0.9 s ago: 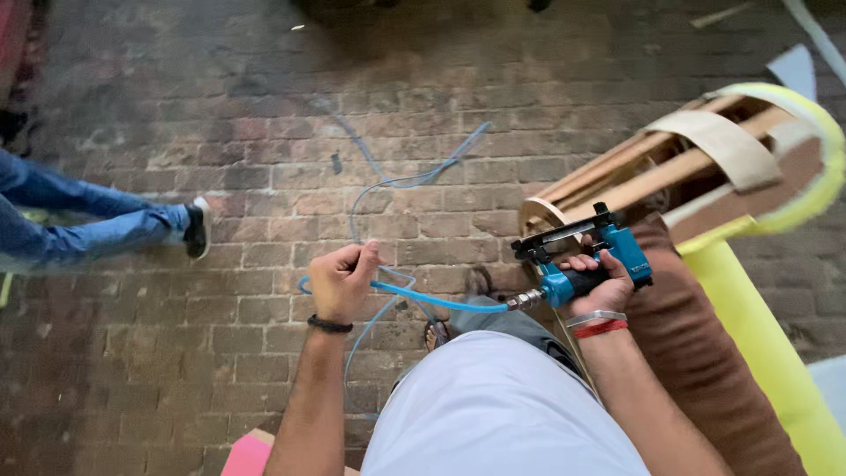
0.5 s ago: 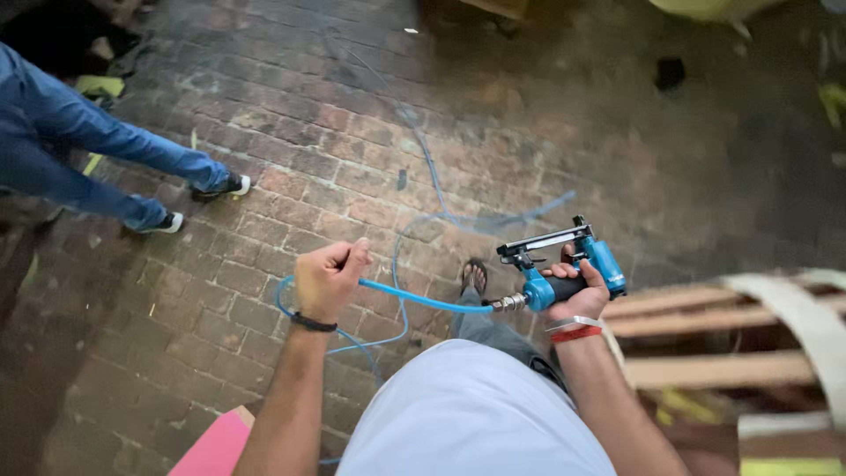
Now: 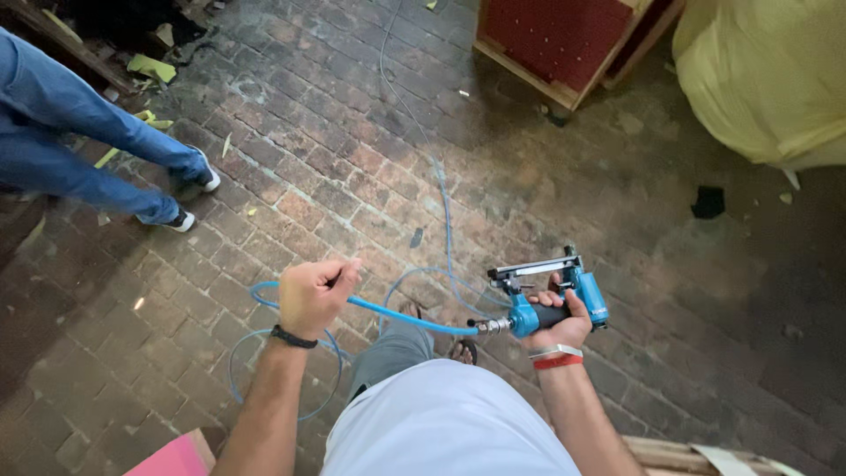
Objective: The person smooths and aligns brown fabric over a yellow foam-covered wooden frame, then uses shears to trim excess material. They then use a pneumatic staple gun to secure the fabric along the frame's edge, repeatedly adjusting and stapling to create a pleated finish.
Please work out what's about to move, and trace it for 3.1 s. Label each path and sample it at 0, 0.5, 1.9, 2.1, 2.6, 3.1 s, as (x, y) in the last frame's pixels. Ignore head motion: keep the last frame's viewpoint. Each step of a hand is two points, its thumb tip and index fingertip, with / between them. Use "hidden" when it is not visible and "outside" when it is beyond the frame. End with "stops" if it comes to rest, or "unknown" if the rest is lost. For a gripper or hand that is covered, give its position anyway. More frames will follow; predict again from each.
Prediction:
blue pneumatic staple gun: (553, 299) (514, 148) outside outside outside outside
blue air hose: (373, 307) (331, 133) outside outside outside outside
left hand: (357, 261)/(347, 277) (316, 92)/(315, 107) outside outside outside outside
right hand: (569, 293)/(557, 279) (526, 140)/(515, 135) outside outside outside outside

